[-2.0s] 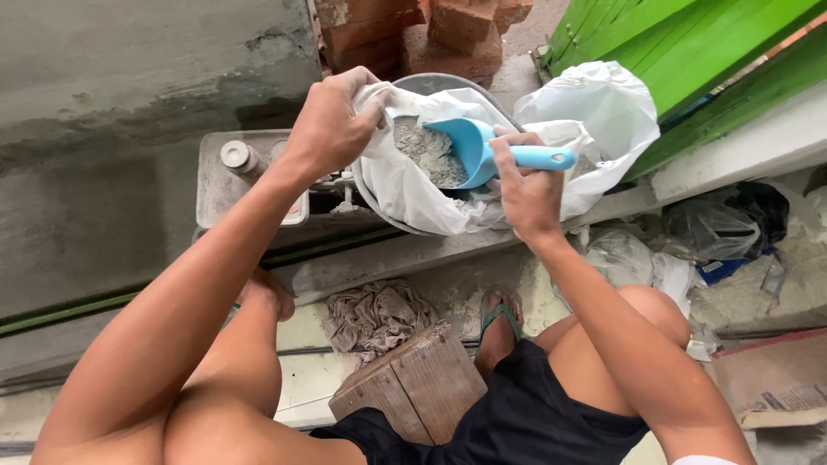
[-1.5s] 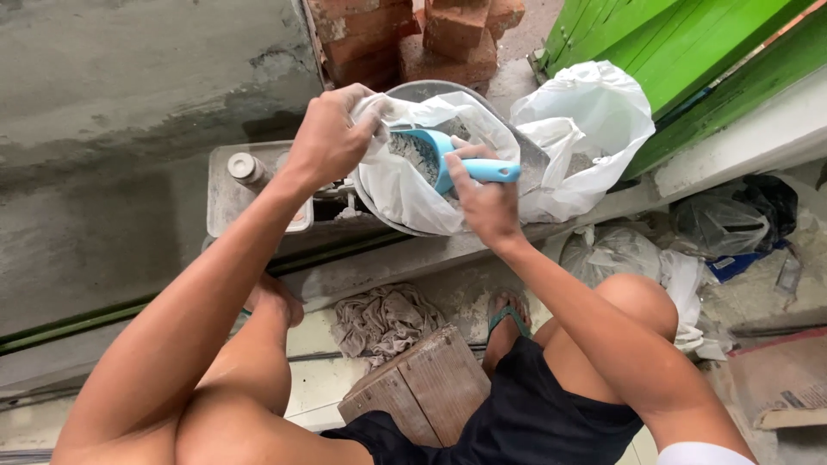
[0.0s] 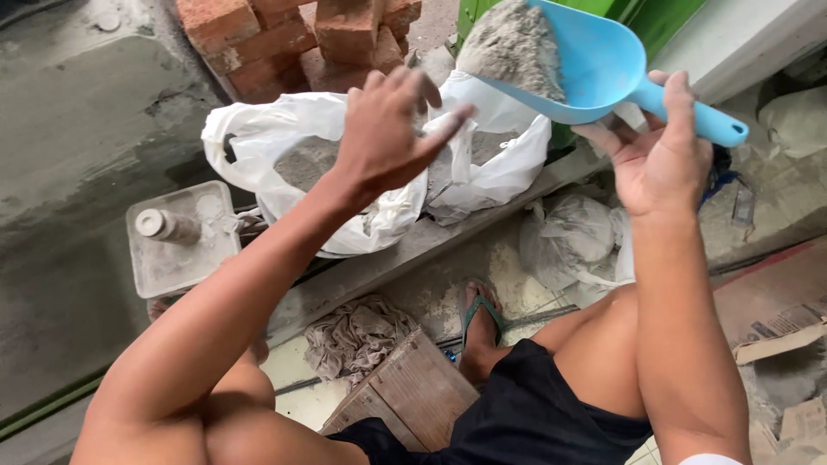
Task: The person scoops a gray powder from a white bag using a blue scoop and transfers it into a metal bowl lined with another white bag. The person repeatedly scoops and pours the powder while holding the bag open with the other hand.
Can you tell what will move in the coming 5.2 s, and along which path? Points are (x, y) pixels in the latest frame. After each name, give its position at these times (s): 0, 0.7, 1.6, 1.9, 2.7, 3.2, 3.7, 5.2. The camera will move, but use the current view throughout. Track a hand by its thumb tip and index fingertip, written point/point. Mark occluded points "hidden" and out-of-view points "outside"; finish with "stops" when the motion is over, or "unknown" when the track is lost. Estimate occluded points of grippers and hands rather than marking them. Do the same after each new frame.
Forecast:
blue plastic scoop: (607, 71) (611, 95) (516, 103) (531, 72) (487, 56) (407, 66) (341, 152) (349, 175)
white plastic bag of gray powder: (310, 168) (310, 168) (310, 168) (310, 168) (322, 166) (323, 162) (292, 181) (324, 192)
white plastic bag of gray powder: (485, 152) (489, 142) (481, 146) (471, 162) stops
left hand: (472, 114)/(435, 113) (446, 121)/(439, 136) (455, 157)/(442, 170) (433, 151)/(426, 141) (411, 205)/(386, 210) (377, 206)/(370, 209) (418, 238)/(421, 224) (264, 144)/(252, 153)
right hand: (681, 82)/(651, 85) (675, 80)/(653, 88) (512, 117)/(507, 93) (576, 64)/(586, 22) (549, 63)/(560, 11) (462, 73)/(463, 24) (355, 168)/(338, 139) (353, 178)/(344, 163)

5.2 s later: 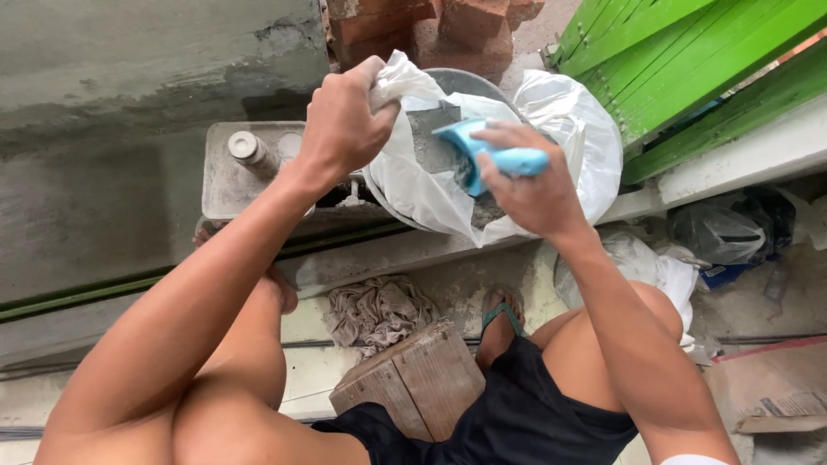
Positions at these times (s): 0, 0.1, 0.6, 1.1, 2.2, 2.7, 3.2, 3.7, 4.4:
blue plastic scoop: (476, 151) (473, 147) (472, 135) (467, 144) (592, 107) (736, 126) (671, 160) (616, 160) (588, 174)
white plastic bag of gray powder: (433, 161) (431, 163) (430, 165) (429, 164) (457, 158) (444, 146) stops
white plastic bag of gray powder: (575, 136) (575, 136) (575, 136) (575, 136) (575, 136) (575, 136) (630, 149) (613, 135) (622, 138)
left hand: (395, 97)/(383, 103) (408, 95)/(390, 80) (380, 129)/(378, 124) (390, 119)/(386, 109) (428, 73)/(408, 52) (618, 293)/(589, 218) (588, 192)/(544, 200) (567, 204)/(571, 202) (562, 207)/(532, 205)
right hand: (480, 155)/(473, 138) (485, 142)/(479, 131) (497, 127)/(487, 115) (493, 136)/(482, 124) (662, 116)/(636, 97) (816, 156)/(787, 130) (727, 155)/(706, 139) (640, 145)/(634, 132) (585, 182)/(576, 160)

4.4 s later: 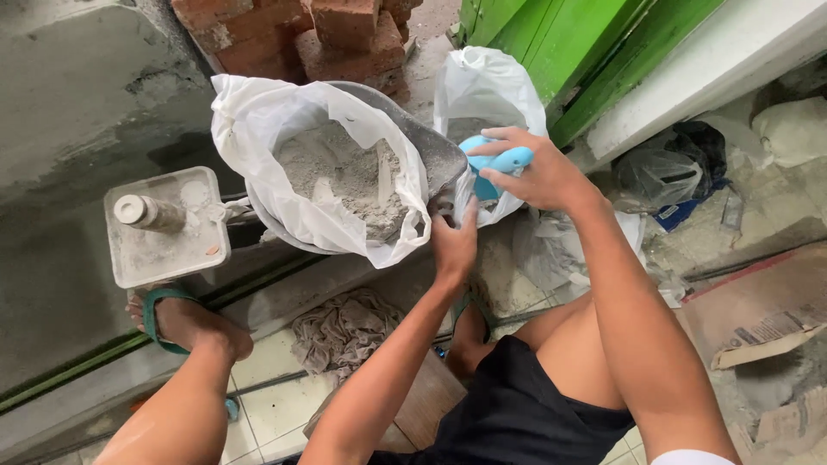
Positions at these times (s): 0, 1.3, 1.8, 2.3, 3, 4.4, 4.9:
blue plastic scoop: (486, 161) (488, 21) (402, 29) (329, 177) (343, 166) (588, 98) (540, 136)
white plastic bag of gray powder: (329, 168) (323, 149) (290, 152) (315, 178) (305, 183) (320, 170) (320, 170)
white plastic bag of gray powder: (488, 127) (469, 155) stops
left hand: (475, 198)/(453, 200) (379, 159)/(377, 175) (401, 196)/(371, 191) (270, 169)/(268, 158) (267, 163)/(269, 189) (440, 338)/(441, 294) (460, 267)/(439, 211)
right hand: (485, 170)/(471, 150) (560, 43)/(588, 4) (518, 59)/outside (359, 198)/(341, 147) (355, 145)/(371, 149) (678, 107)/(647, 104) (555, 125)/(559, 124)

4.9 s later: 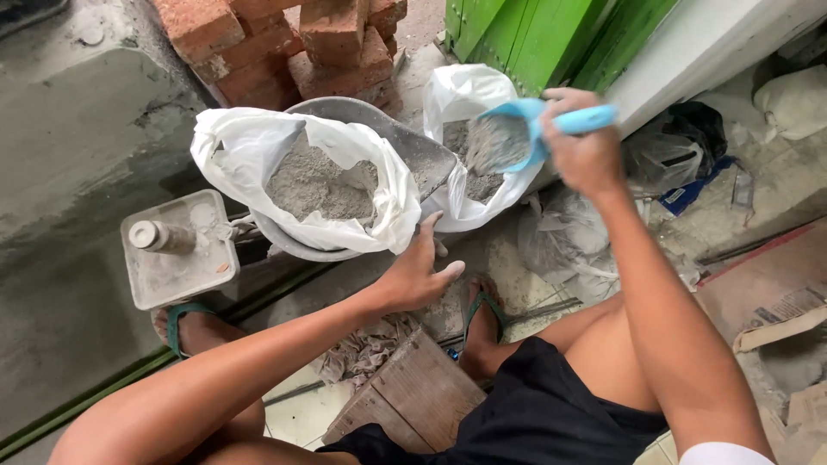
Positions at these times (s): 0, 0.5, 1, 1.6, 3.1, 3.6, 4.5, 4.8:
blue plastic scoop: (530, 129) (522, 86) (347, 160) (322, 127) (342, 162) (354, 163) (569, 88) (569, 118)
white plastic bag of gray powder: (317, 178) (317, 178) (317, 178) (349, 184) (308, 202) (315, 200) (317, 174) (317, 174)
left hand: (463, 264)/(439, 212) (442, 320)/(440, 292) (325, 263)/(317, 237) (343, 203)/(316, 174) (274, 168)/(263, 114) (268, 166)/(244, 116) (495, 252)/(459, 191) (489, 217)/(462, 174)
right hand: (544, 117)/(548, 116) (560, 74)/(556, 41) (364, 188)/(343, 152) (365, 138)/(360, 104) (356, 143)/(355, 150) (380, 145)/(375, 150) (644, 92)/(621, 89) (631, 115)/(610, 117)

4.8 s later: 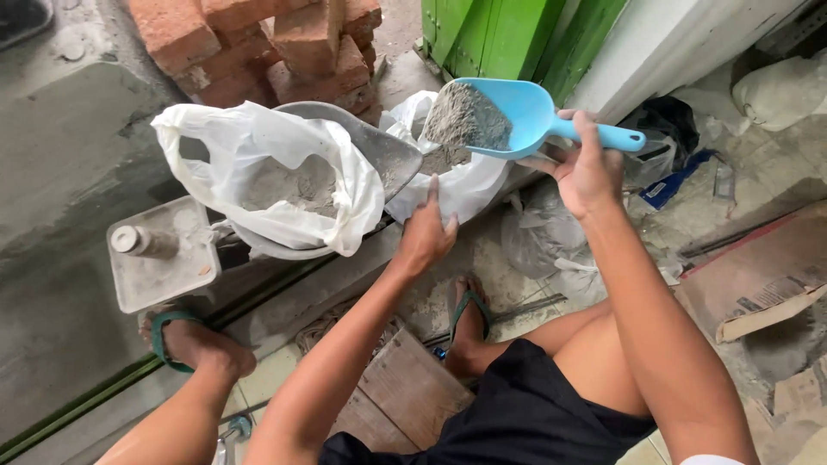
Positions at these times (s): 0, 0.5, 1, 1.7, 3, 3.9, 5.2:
blue plastic scoop: (527, 120) (505, 141) (446, 186) (449, 178) (469, 141) (481, 124) (296, 179)
white plastic bag of gray powder: (284, 178) (284, 178) (284, 178) (284, 178) (284, 178) (284, 178) (263, 203)
white plastic bag of gray powder: (446, 161) (432, 156) (432, 156) (438, 158) (434, 154) (432, 162) (284, 198)
left hand: (458, 217)/(432, 177) (480, 250)/(474, 217) (470, 238)/(460, 216) (435, 210)/(444, 209) (428, 224)/(420, 208) (432, 225)/(417, 207) (213, 143)/(224, 156)
right hand: (584, 116)/(566, 118) (542, 117)/(536, 128) (447, 197)/(440, 189) (459, 198)/(446, 191) (472, 153)/(462, 138) (498, 118)/(498, 91) (294, 186)/(291, 170)

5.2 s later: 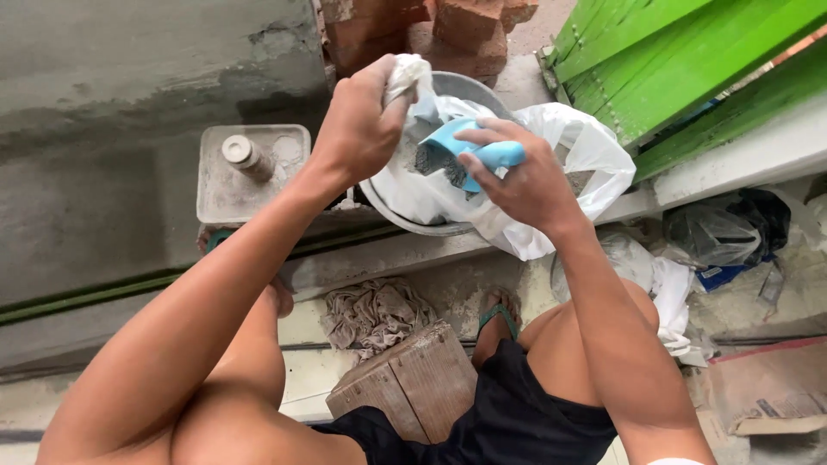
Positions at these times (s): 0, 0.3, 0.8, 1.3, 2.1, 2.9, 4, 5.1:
blue plastic scoop: (463, 150) (445, 141) (458, 142) (468, 138) (565, 99) (648, 173) (604, 144) (581, 181)
white plastic bag of gray powder: (424, 161) (416, 162) (422, 171) (420, 170) (456, 148) stops
white plastic bag of gray powder: (575, 174) (575, 174) (575, 174) (575, 174) (575, 174) (565, 179) (569, 175) (563, 189)
left hand: (409, 85)/(412, 101) (412, 92)/(410, 96) (423, 96)/(425, 79) (411, 88)/(405, 86) (456, 95)/(460, 82) (563, 223)/(516, 223) (524, 252)/(505, 243) (530, 251)/(532, 255)
right hand: (463, 157)/(457, 139) (442, 153)/(442, 153) (488, 123)/(475, 132) (517, 120)/(498, 127) (652, 106)/(616, 110) (717, 179)/(692, 177) (591, 173)/(590, 157) (600, 161)/(605, 168)

